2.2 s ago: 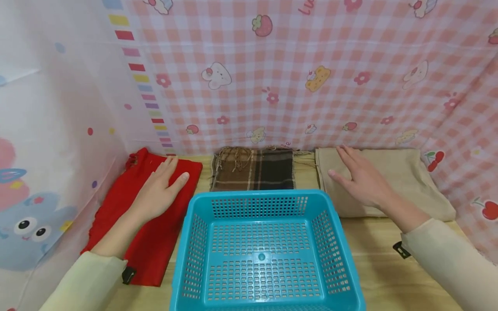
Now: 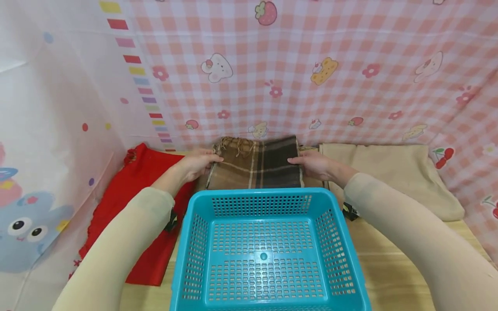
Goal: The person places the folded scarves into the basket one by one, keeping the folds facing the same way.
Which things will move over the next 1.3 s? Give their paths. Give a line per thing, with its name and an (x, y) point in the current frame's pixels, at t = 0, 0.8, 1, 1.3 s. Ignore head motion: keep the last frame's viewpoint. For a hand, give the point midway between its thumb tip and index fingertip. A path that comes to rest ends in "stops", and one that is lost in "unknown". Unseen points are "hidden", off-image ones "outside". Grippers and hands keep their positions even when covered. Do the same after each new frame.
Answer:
brown plaid scarf: (255, 163) (260, 146) (262, 141) (266, 139)
left hand: (218, 160) (220, 139) (223, 132) (218, 132)
right hand: (282, 160) (292, 134) (296, 129) (310, 127)

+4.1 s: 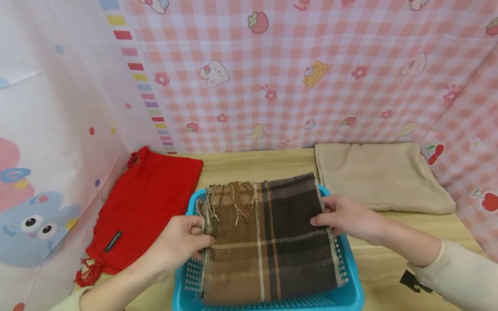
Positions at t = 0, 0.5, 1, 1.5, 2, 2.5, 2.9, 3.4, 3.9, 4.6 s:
brown plaid scarf: (268, 240) (278, 255) (271, 262) (265, 250) (267, 249) (261, 180) stops
blue plastic basket: (265, 255) (265, 255) (265, 255) (265, 255) (265, 255) (265, 255) (265, 246) (260, 212) (260, 188) (259, 177)
left hand: (205, 233) (180, 255) (199, 246) (215, 237) (212, 227) (188, 233) (188, 241) (191, 208) (196, 184) (197, 163)
right hand: (317, 216) (349, 225) (325, 228) (307, 227) (304, 218) (331, 218) (328, 225) (317, 196) (313, 175) (321, 157)

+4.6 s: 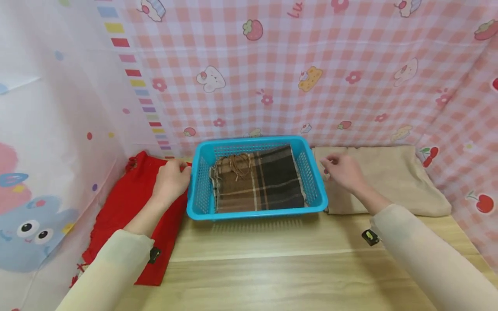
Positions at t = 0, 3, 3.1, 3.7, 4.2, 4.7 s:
beige scarf: (377, 181) (376, 180) (376, 180) (392, 171) (397, 157) (387, 139)
left hand: (194, 166) (328, 180) (333, 180) (358, 160) (350, 137) (333, 119)
right hand: (317, 160) (413, 181) (413, 178) (424, 157) (429, 139) (419, 120)

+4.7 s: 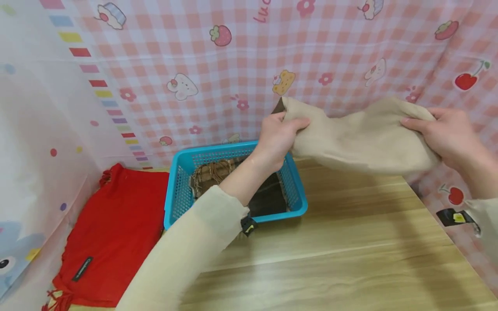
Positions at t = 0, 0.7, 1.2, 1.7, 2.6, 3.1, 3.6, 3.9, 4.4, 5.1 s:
blue plastic basket: (233, 186) (233, 186) (233, 186) (233, 186) (233, 186) (233, 186) (233, 186) (234, 186) (251, 185) (301, 183)
beige scarf: (359, 139) (283, 155) (239, 175) (225, 184) (223, 186) (221, 186) (299, 180) stops
left hand: (305, 122) (235, 139) (198, 168) (188, 180) (179, 189) (178, 192) (171, 189) (170, 190) (186, 190) (233, 188)
right hand: (388, 119) (330, 130) (294, 151) (279, 163) (280, 171) (281, 178) (288, 170) (289, 173) (302, 173) (348, 169)

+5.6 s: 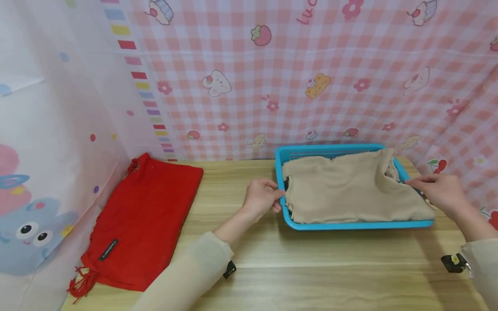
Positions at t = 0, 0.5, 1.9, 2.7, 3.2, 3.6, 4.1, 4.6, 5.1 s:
red scarf: (145, 219) (145, 219) (145, 219) (140, 218) (139, 218) (144, 216) (161, 211) (177, 212) (182, 211)
left hand: (280, 189) (270, 198) (105, 258) (119, 266) (127, 260) (129, 256) (123, 239) (135, 216) (137, 206)
right hand: (402, 180) (413, 177) (204, 149) (196, 172) (196, 172) (202, 177) (225, 197) (242, 232) (246, 189)

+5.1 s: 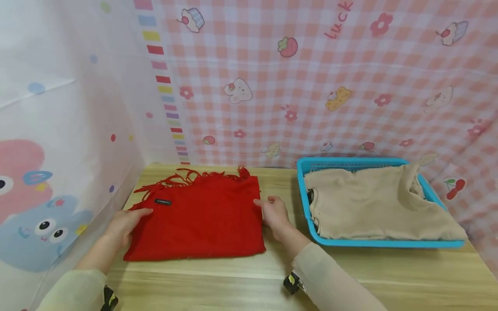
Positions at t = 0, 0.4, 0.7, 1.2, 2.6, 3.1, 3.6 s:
red scarf: (201, 217) (200, 217) (199, 217) (199, 216) (411, 213) (394, 206) (382, 200)
left hand: (150, 208) (154, 211) (159, 210) (168, 203) (329, 185) (333, 186) (321, 180)
right hand: (259, 196) (240, 201) (239, 203) (241, 195) (466, 177) (435, 180) (417, 182)

